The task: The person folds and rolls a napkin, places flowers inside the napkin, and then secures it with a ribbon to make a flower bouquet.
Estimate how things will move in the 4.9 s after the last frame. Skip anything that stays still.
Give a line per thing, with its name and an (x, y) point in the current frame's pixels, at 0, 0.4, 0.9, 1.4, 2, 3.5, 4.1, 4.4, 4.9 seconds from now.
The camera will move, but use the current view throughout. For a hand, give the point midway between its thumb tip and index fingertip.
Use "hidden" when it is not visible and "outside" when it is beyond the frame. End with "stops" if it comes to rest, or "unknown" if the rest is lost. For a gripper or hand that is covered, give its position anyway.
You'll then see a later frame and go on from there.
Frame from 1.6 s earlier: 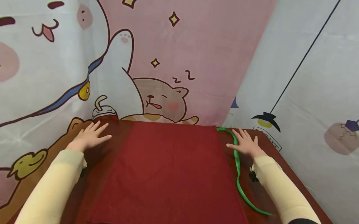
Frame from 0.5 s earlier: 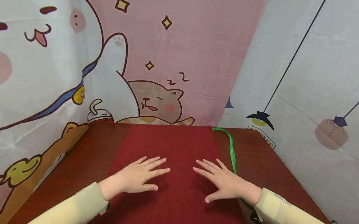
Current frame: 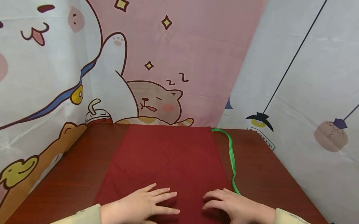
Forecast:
left hand: (173, 221) outside outside outside outside (167, 207) (165, 201) (164, 197) (162, 193)
right hand: (215, 220) (227, 223) (233, 223) (229, 205) (225, 183) (216, 157) (213, 149) (211, 143) (209, 138)

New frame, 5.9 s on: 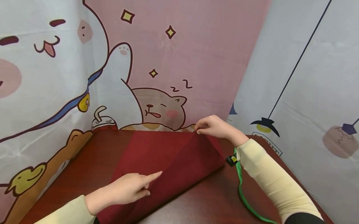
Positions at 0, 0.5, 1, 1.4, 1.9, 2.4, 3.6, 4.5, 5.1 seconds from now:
dark red cloth napkin: (169, 168) (170, 167) (168, 165) (167, 164) (165, 163) (163, 161) (159, 160) (155, 158) (153, 158)
left hand: (160, 185) (156, 180) (150, 175) (147, 170) (143, 166) (141, 165) (137, 165) (130, 165) (127, 162)
right hand: (200, 132) (192, 125) (183, 118) (178, 114) (175, 112) (173, 112) (166, 112) (159, 112) (159, 112)

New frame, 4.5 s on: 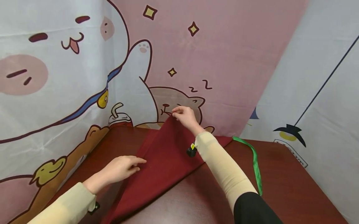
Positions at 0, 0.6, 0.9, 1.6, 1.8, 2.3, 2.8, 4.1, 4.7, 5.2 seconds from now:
dark red cloth napkin: (170, 161) (169, 160) (169, 161) (166, 160) (166, 159) (164, 158) (163, 159) (160, 160) (163, 161) (163, 161)
left hand: (146, 167) (143, 163) (143, 164) (141, 164) (140, 165) (140, 164) (139, 164) (138, 166) (138, 167) (140, 171)
right hand: (176, 113) (176, 112) (176, 115) (170, 124) (168, 125) (165, 125) (161, 127) (157, 138) (159, 143) (162, 161)

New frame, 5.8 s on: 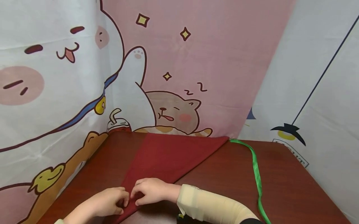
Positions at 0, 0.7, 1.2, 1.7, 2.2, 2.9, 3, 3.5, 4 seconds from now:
left hand: (127, 211) outside outside (117, 223) (117, 223) (120, 221) stops
right hand: (138, 201) (131, 220) (140, 211) (157, 200) (169, 190) (185, 175) (188, 173) (207, 160) (218, 152)

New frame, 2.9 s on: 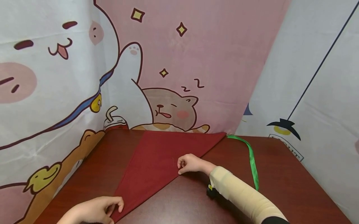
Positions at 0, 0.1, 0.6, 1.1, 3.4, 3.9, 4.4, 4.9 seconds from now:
right hand: (183, 172) (186, 169) (205, 157) (216, 148) (121, 223) (119, 223) (121, 215) (122, 207)

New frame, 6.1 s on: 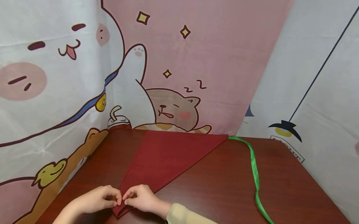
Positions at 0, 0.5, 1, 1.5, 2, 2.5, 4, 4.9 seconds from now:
left hand: (120, 207) (119, 209) (125, 205) (128, 202) (132, 201) (130, 200) (132, 202) (132, 190)
right hand: (128, 203) (128, 208) (128, 208) (132, 200) (135, 204) (134, 205) (134, 202) (136, 201)

